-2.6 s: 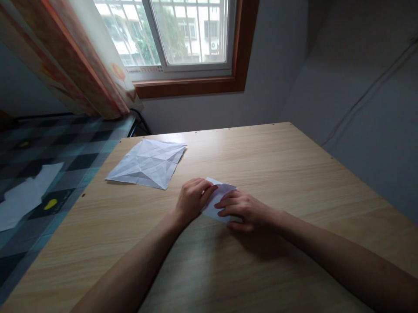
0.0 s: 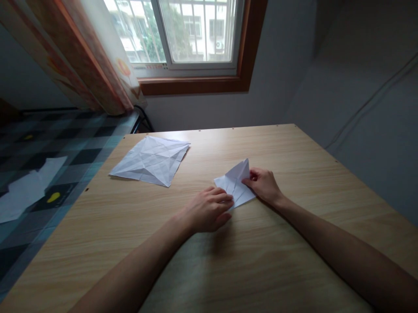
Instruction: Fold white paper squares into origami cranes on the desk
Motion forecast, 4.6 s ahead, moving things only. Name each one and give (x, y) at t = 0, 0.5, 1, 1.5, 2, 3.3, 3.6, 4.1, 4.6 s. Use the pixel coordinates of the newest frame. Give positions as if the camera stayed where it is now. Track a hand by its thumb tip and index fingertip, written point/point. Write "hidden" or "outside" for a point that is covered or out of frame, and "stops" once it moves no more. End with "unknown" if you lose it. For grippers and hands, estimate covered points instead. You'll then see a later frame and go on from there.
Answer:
white folded origami paper: (236, 185) (234, 192) (232, 191) (236, 193) (224, 196) (227, 187) (227, 184) (229, 184) (233, 185)
left hand: (231, 216)/(235, 207) (228, 201)/(231, 191) (227, 200)/(229, 191) (228, 204)/(228, 192) (232, 218)/(228, 187) (230, 206)/(224, 203) (223, 193)/(215, 199) (224, 201)/(227, 200) (228, 206)/(229, 198)
right hand: (243, 179)/(241, 176) (242, 196)/(235, 190) (229, 217)/(233, 187) (244, 179)/(247, 169) (236, 189)/(233, 179) (230, 207)/(237, 204) (237, 193)/(240, 199) (237, 199)/(235, 203) (247, 218)/(238, 209)

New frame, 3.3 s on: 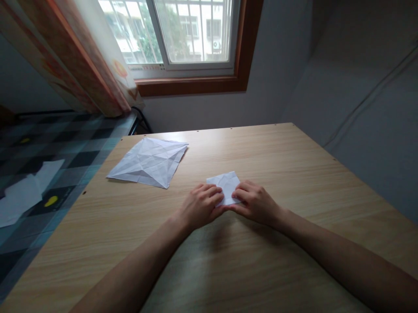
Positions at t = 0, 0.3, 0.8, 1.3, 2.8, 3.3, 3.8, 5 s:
left hand: (229, 207)/(224, 203) (221, 194)/(214, 199) (223, 202)/(226, 201) (227, 206)/(228, 198) (224, 211)/(224, 197) (227, 212)/(225, 198) (226, 211)/(225, 197) (228, 214)/(220, 196)
right hand: (229, 207)/(236, 204) (236, 194)/(239, 199) (236, 199)/(234, 203) (247, 218)/(238, 210) (239, 190)/(235, 194) (236, 190)/(231, 179) (233, 209)/(225, 208) (242, 212)/(235, 191)

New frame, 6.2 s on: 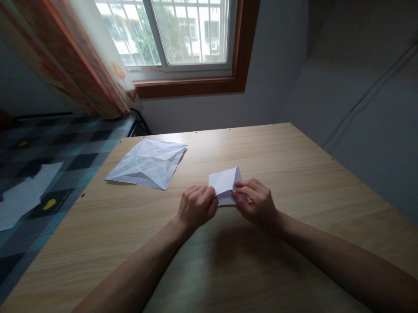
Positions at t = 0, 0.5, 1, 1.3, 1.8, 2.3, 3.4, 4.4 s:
white folded origami paper: (225, 186) (228, 190) (227, 190) (228, 190) (227, 190) (226, 185) (228, 185) (237, 183)
left hand: (214, 195)/(211, 203) (223, 202)/(215, 208) (217, 199)/(218, 199) (214, 211)/(220, 201) (221, 202)/(219, 202) (217, 193)/(217, 169) (225, 203)/(222, 201) (226, 205)/(231, 204)
right hand: (236, 194)/(237, 199) (228, 198)/(220, 197) (232, 202)/(225, 197) (236, 199)/(232, 200) (240, 207)/(236, 208) (235, 211)/(227, 210) (226, 211)/(223, 203) (238, 191)/(237, 193)

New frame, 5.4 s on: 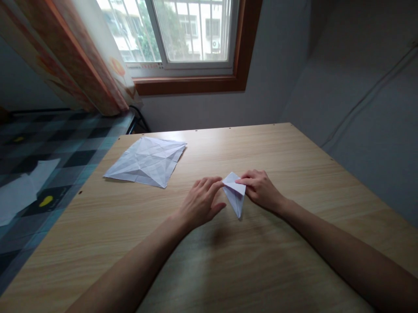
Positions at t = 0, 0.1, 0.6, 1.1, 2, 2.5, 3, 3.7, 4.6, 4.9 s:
white folded origami paper: (235, 192) (236, 194) (229, 193) (227, 192) (226, 192) (226, 192) (227, 195) (225, 198) (226, 195) (226, 194)
left hand: (224, 202)/(226, 187) (222, 202)/(230, 185) (231, 217)/(227, 195) (231, 214)/(225, 193) (224, 207)/(226, 190) (229, 214)/(224, 193) (229, 217)/(227, 194) (223, 221)/(224, 193) (215, 191)/(217, 190) (215, 192)/(215, 182)
right hand: (242, 186)/(234, 185) (243, 194)/(233, 186) (242, 184)/(241, 181) (241, 184)/(241, 187) (226, 216)/(221, 187) (228, 196)/(230, 171) (227, 208)/(222, 177) (233, 207)/(225, 189) (231, 187)/(235, 183) (235, 189)/(238, 190)

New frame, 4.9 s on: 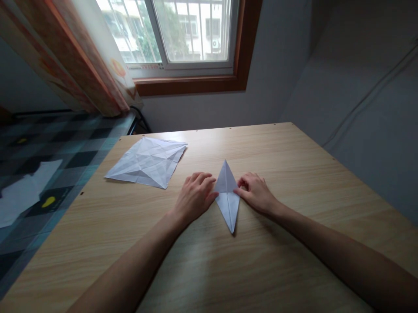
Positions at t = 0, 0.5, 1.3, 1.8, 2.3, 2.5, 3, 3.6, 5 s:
left hand: (216, 192)/(216, 183) (217, 187)/(218, 189) (216, 190)/(217, 192) (217, 190)/(212, 188) (212, 186)/(214, 189) (211, 190)/(215, 191) (222, 204)/(222, 186) (220, 200)/(220, 190) (224, 203)/(230, 197)
right hand: (235, 189)/(239, 191) (241, 181)/(238, 174) (238, 189)/(236, 195) (232, 186)/(233, 180) (238, 184)/(234, 187) (240, 188)/(233, 190) (232, 202)/(237, 207) (234, 203)/(225, 195) (233, 193)/(230, 181)

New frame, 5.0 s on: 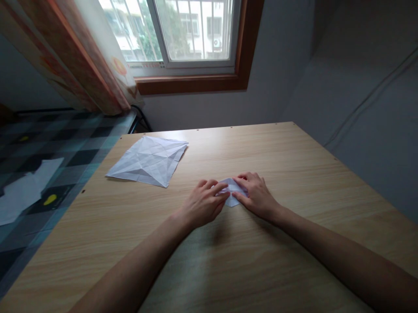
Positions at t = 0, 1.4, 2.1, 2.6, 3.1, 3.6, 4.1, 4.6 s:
left hand: (225, 202)/(231, 196) (229, 207)/(233, 201) (226, 202)/(228, 199) (221, 196)/(226, 187) (227, 205)/(223, 206) (223, 199)/(229, 198) stops
right hand: (234, 192)/(231, 181) (237, 192)/(233, 182) (237, 202)/(237, 197) (232, 197)/(234, 204) (235, 201)/(237, 207) (235, 196)/(231, 191) (241, 197)/(242, 201) (234, 191)/(228, 180)

